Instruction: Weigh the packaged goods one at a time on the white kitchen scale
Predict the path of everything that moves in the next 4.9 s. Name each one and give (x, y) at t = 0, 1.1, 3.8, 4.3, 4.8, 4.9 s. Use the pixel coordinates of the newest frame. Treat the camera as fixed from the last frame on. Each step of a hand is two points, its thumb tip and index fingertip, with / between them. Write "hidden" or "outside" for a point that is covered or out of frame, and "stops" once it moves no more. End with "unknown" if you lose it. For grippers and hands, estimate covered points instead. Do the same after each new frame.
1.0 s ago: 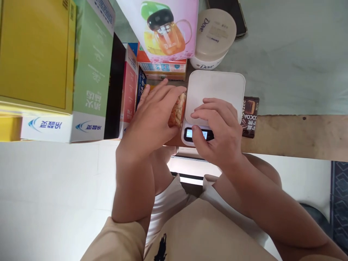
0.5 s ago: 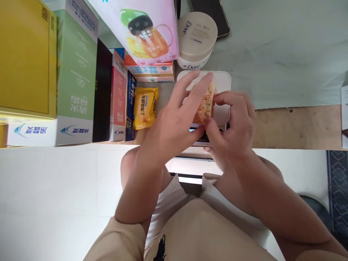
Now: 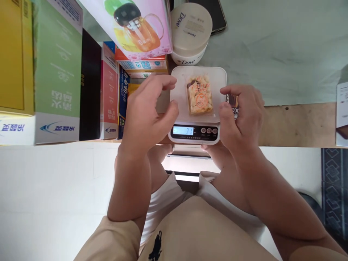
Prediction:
clear-wrapped pastry snack: (200, 96) (224, 91) (256, 109) stops
yellow soap packet: (134, 92) (134, 92) hidden (199, 98) (204, 97) (204, 97)
left hand: (175, 103)/(180, 87) (201, 121)/(218, 102) unknown
right hand: (223, 104)/(217, 94) (223, 110)/(230, 80) unknown

